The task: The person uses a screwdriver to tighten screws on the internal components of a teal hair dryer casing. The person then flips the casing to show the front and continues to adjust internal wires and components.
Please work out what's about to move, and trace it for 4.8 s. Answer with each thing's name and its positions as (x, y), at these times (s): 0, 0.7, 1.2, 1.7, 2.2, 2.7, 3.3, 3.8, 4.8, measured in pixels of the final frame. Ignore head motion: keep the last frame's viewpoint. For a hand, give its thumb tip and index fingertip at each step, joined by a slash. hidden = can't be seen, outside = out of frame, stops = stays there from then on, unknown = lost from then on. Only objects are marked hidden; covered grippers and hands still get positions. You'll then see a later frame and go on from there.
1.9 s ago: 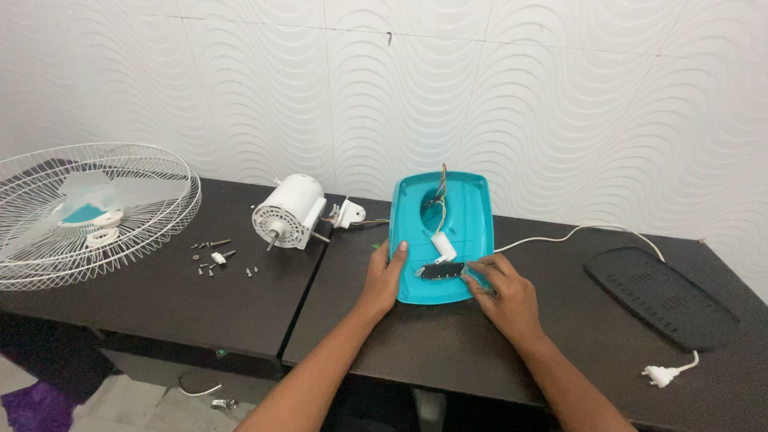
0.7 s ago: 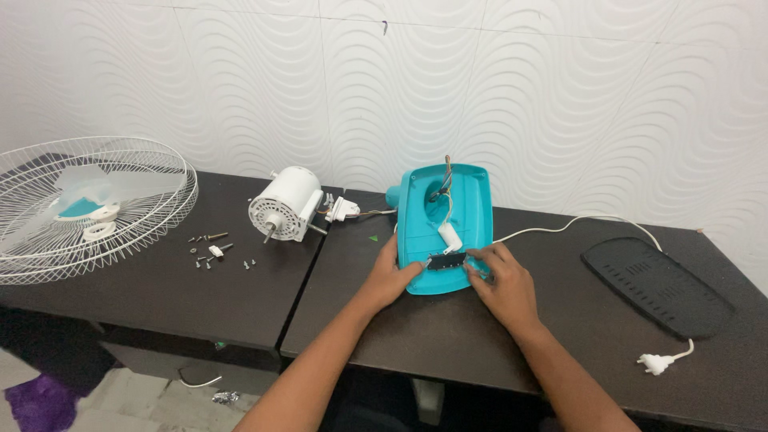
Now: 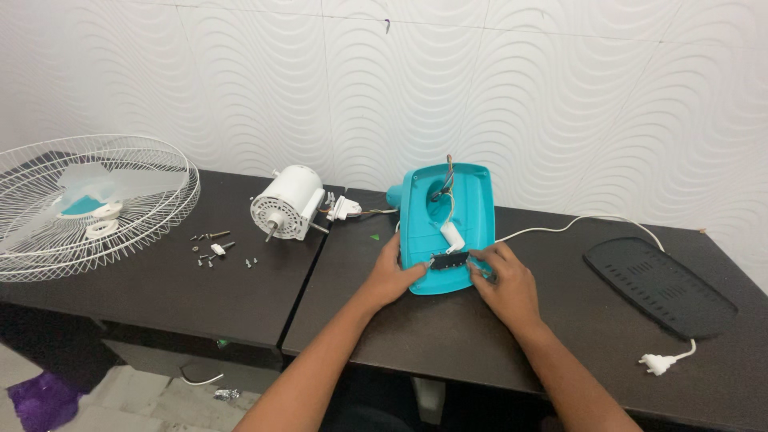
small green-handled screwdriver: (484, 271) (484, 268) (438, 297) (359, 313) (358, 313) (361, 313) (427, 288) (482, 284) (449, 276)
small silver screw: (250, 265) (250, 265) (250, 265) (245, 263) (240, 261) (236, 259) (393, 268) (447, 264) (429, 264)
left hand: (425, 265)/(417, 228) (428, 263)/(414, 223) (360, 274)/(357, 249) (241, 273)/(235, 253) (245, 270)/(241, 255) (236, 261)/(225, 243) (394, 266)/(379, 223) (432, 254)/(420, 225) (420, 263)/(414, 246)
right hand: (470, 267)/(471, 255) (474, 266)/(473, 243) (418, 285)/(413, 268) (359, 321)/(346, 298) (357, 319)/(346, 297) (356, 317)/(350, 296) (395, 282)/(398, 266) (451, 270)/(452, 262) (432, 272)/(433, 262)

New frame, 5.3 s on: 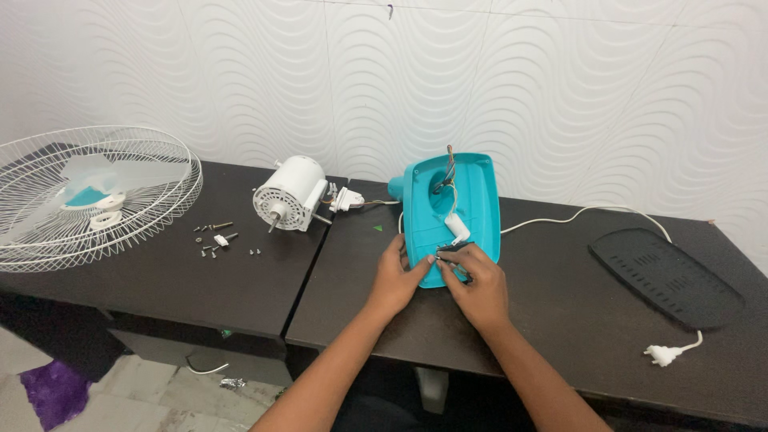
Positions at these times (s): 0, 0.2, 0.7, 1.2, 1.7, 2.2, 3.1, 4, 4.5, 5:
small green-handled screwdriver: (460, 270) (460, 270) (461, 270) (460, 271) (459, 271) (460, 271) (459, 271) (459, 272) (479, 260) (475, 268)
right hand: (439, 265)/(439, 253) (439, 266)/(440, 254) (441, 266)/(442, 253) (441, 265)/(441, 254) (440, 265)/(441, 253) (442, 264)/(444, 255) (440, 264)/(442, 255) (440, 266)/(442, 257) (456, 266)/(479, 247) (471, 277)/(464, 260)

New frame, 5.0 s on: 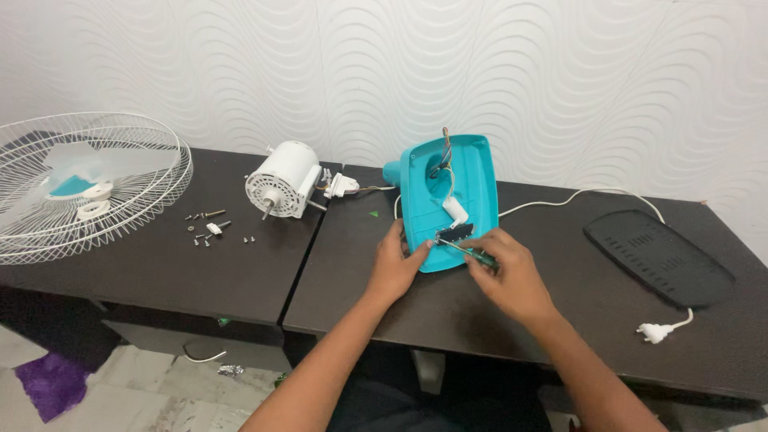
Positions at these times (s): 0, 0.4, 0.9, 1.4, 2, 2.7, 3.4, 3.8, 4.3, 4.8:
small green-handled screwdriver: (473, 253) (470, 251) (469, 251) (466, 252) (455, 248) (465, 251) (465, 252) (452, 249) stops

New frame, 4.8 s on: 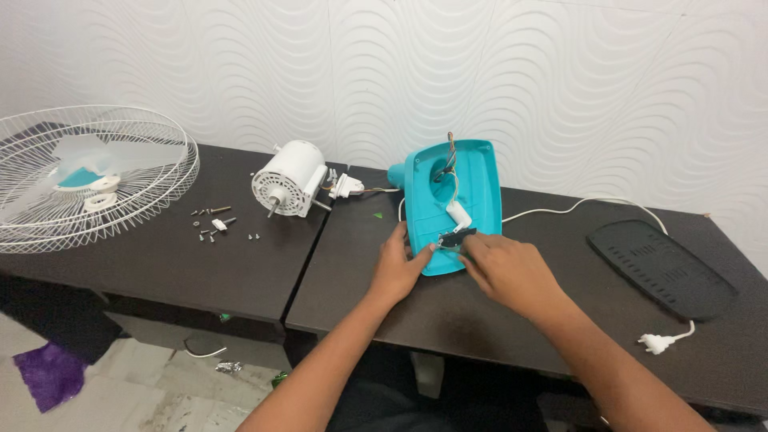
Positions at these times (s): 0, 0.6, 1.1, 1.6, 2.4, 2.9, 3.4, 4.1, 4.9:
right hand: (462, 261)/(473, 253) (463, 262)/(474, 252) (464, 261)/(475, 248) (456, 254)/(468, 255) (461, 262)/(462, 236) (458, 266)/(469, 251) (457, 260)/(471, 254) (458, 261)/(479, 262) (462, 262)/(472, 238)

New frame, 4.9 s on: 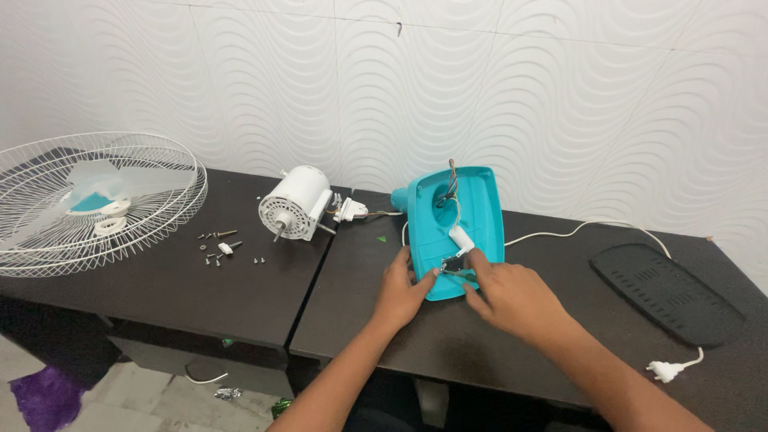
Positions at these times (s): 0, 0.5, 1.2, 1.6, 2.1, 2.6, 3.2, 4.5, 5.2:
right hand: (464, 287)/(474, 262) (459, 285)/(482, 288) (470, 291)/(478, 274) (460, 283)/(485, 287) (461, 287)/(484, 286) (464, 286)/(486, 286) (461, 285)/(485, 285) (479, 293)/(483, 282) (479, 296)/(483, 286)

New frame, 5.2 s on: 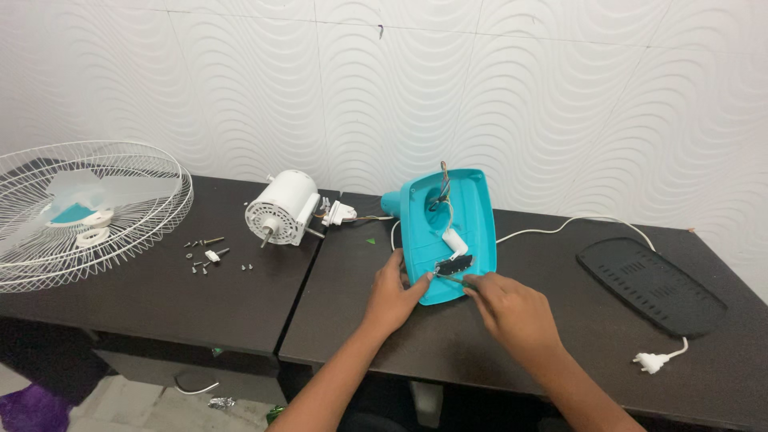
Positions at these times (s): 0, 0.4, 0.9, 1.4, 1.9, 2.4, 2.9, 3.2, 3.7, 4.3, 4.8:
teal plastic fan base: (448, 235) (446, 235) (447, 236) (447, 234) (446, 236) (445, 235) (446, 235) (448, 236) (429, 230) (426, 224) (429, 229)
small green-handled screwdriver: (461, 282) (449, 281) (448, 281) (443, 276) (443, 278) (443, 278) (448, 282) (452, 283) (490, 269) (495, 259) (489, 268)
left hand: (429, 275)/(416, 258) (428, 274)/(418, 254) (424, 279)/(416, 264) (429, 275)/(417, 258) (430, 274)/(419, 256) (428, 275)/(416, 256) (428, 274)/(419, 254) (430, 275)/(422, 257) (396, 260)/(374, 237) (444, 279)/(450, 255) (449, 271)/(448, 258)
right hand: (467, 295)/(471, 284) (476, 302)/(462, 278) (456, 289)/(474, 299) (473, 300)/(456, 276) (475, 300)/(454, 276) (477, 317)/(455, 278) (453, 291)/(451, 281) (461, 288)/(459, 282) (498, 277)/(488, 279) (477, 259)/(486, 253) (474, 273)/(476, 279)

